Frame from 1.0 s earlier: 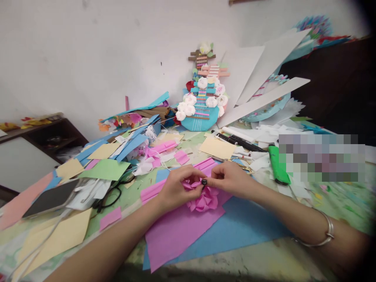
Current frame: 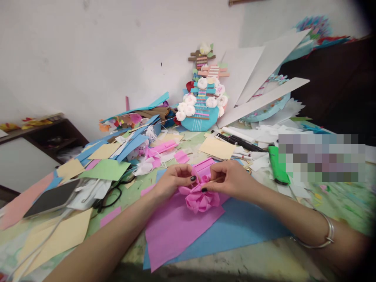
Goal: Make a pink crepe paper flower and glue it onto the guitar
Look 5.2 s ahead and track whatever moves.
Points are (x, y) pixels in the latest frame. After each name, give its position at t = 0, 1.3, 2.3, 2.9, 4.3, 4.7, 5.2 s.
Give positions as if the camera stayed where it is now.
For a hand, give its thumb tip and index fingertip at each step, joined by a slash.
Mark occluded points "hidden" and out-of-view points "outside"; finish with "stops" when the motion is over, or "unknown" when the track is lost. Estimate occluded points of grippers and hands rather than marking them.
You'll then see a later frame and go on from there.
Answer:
pink crepe paper flower: (201, 197) (202, 195) (203, 205) (203, 204) (204, 201) stops
thin wooden stick: (210, 182) (211, 178) (213, 185) (210, 183) (207, 175) (204, 178) (205, 178)
left hand: (198, 181)/(197, 179) (199, 177)/(191, 171) (203, 186)/(197, 180) (203, 185)/(201, 178) (203, 176)/(202, 185) (203, 180)/(204, 183) (203, 181)/(204, 181)
right hand: (203, 187)/(222, 184) (210, 170)/(231, 175) (204, 187)/(209, 185) (209, 184)/(205, 183) (207, 176)/(197, 176) (208, 175)/(210, 182) (206, 178)/(209, 181)

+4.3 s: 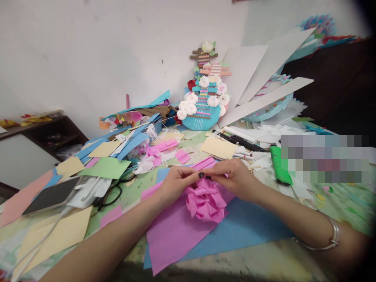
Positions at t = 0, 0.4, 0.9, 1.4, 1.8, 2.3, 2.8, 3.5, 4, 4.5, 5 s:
pink crepe paper flower: (206, 201) (207, 201) (207, 199) (206, 197) (205, 196) (205, 194) (204, 192) (202, 189) (200, 187) (198, 184) (199, 178)
thin wooden stick: (209, 175) (206, 177) (207, 177) (207, 177) (207, 177) (208, 176) (207, 176) (209, 176) (206, 178) (204, 177) (206, 167)
left hand: (205, 175)/(204, 185) (205, 180)/(205, 182) (204, 180)/(205, 180) (203, 182)/(206, 179) (204, 183)/(204, 180) (205, 181)/(205, 179) (203, 184)/(205, 179) (197, 179)/(205, 178) (200, 183)/(204, 175) (200, 186)/(205, 176) (203, 182)/(202, 170)
right hand: (209, 175)/(199, 176) (210, 175)/(212, 182) (208, 177)/(211, 181) (209, 176)/(219, 185) (210, 177)/(214, 184) (209, 177)/(212, 184) (210, 178)/(211, 181) (211, 176)/(225, 180) (209, 179)/(223, 185) (207, 179)/(225, 183) (208, 171)/(225, 178)

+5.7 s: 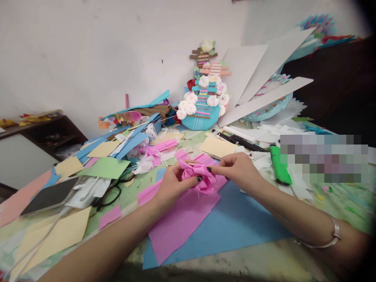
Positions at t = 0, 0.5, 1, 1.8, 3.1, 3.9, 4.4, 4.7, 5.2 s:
pink crepe paper flower: (197, 177) (187, 165) (205, 187) (203, 187) (206, 191) (203, 188) (204, 189) (203, 191) (200, 193)
thin wooden stick: (204, 165) (214, 160) (209, 160) (203, 165) (203, 167) (200, 181) (202, 169) stops
left hand: (201, 178)/(200, 168) (189, 168)/(184, 152) (208, 182)/(206, 169) (198, 181)/(202, 171) (203, 179)/(201, 175) (198, 175)/(195, 177) (195, 177)/(198, 171) (196, 179)/(197, 169) (201, 171)/(200, 171)
right hand: (208, 168)/(221, 177) (218, 162)/(225, 171) (204, 176)/(212, 172) (210, 180)/(208, 176) (209, 178)/(212, 177) (209, 180)/(213, 180) (213, 169)/(202, 164) (215, 171)/(198, 166) (213, 171)/(198, 167)

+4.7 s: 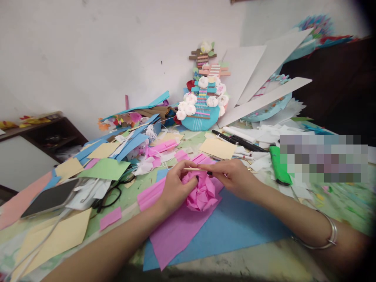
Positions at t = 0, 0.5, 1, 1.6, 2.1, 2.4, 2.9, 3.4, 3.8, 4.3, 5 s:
left hand: (196, 180)/(197, 170) (201, 171)/(200, 172) (203, 176)/(203, 177) (205, 177)/(204, 177) (205, 174)/(204, 177) (204, 175)/(203, 176) (203, 177)/(202, 175) (198, 178)/(203, 175) (203, 180)/(202, 173) (200, 176)/(196, 172) (196, 174)/(202, 170)
right hand: (215, 171)/(198, 167) (213, 172)/(198, 167) (210, 172)/(215, 179) (210, 175)/(217, 178) (209, 172)/(220, 182) (209, 170)/(217, 181) (207, 173)/(213, 179) (209, 172)/(215, 181) (209, 171)/(222, 181) (210, 169)/(217, 179) (210, 172)/(217, 178)

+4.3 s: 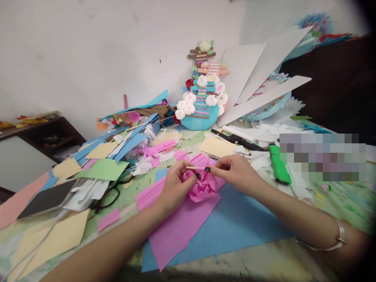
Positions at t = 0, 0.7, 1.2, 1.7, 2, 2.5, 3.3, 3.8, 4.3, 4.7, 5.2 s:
pink crepe paper flower: (203, 186) (203, 186) (203, 187) (203, 187) (202, 186) (197, 180) (198, 182) (197, 181) (196, 188) (195, 193) (194, 194)
thin wooden stick: (204, 168) (204, 170) (205, 172) (205, 174) (204, 175) (203, 173) (205, 173) (203, 173) (204, 183) (203, 186) (202, 188)
left hand: (199, 175)/(195, 172) (195, 174)/(201, 170) (201, 177)/(203, 172) (200, 174)/(202, 176) (200, 176)/(200, 173) (203, 180)/(200, 172) (201, 178)/(195, 173) (201, 175)/(197, 173) (197, 173)/(203, 165) (198, 184)/(197, 178) (200, 185)/(199, 184)
right hand: (209, 169)/(217, 178) (209, 171)/(216, 178) (207, 174)/(218, 178) (206, 175)/(219, 178) (206, 176)/(220, 178) (209, 174)/(218, 182) (206, 174)/(217, 179) (205, 173)/(221, 182) (203, 179)/(224, 186) (202, 185)/(225, 191) (202, 186)/(224, 192)

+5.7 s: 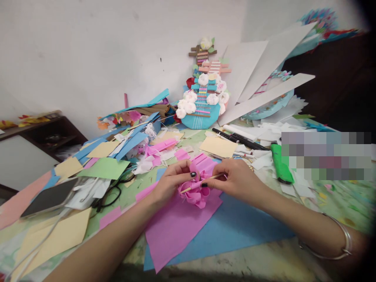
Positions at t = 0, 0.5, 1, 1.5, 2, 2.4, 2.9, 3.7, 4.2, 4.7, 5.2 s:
pink crepe paper flower: (195, 192) (196, 192) (196, 191) (192, 189) (203, 196) (208, 195) stops
thin wooden stick: (201, 183) (202, 183) (201, 183) (205, 178) (223, 164) (222, 171) (221, 177) (203, 170) (203, 169) (204, 170) (202, 173)
left hand: (199, 175)/(197, 176) (198, 176)/(198, 176) (198, 176)/(198, 176) (192, 174)/(192, 174) (207, 187)/(202, 176) (210, 186)/(202, 176) (207, 180)/(197, 175) (206, 176)/(207, 169) (204, 174)/(207, 168) (202, 172)/(206, 170) (202, 176)/(205, 174)
right hand: (203, 181)/(220, 187) (203, 181)/(217, 187) (203, 181)/(217, 187) (211, 177)/(226, 181) (214, 168)/(208, 168) (207, 176)/(209, 175) (210, 179)/(209, 176) (210, 167)/(203, 160) (211, 167)/(208, 172) (209, 170)/(208, 173) (209, 170)/(210, 174)

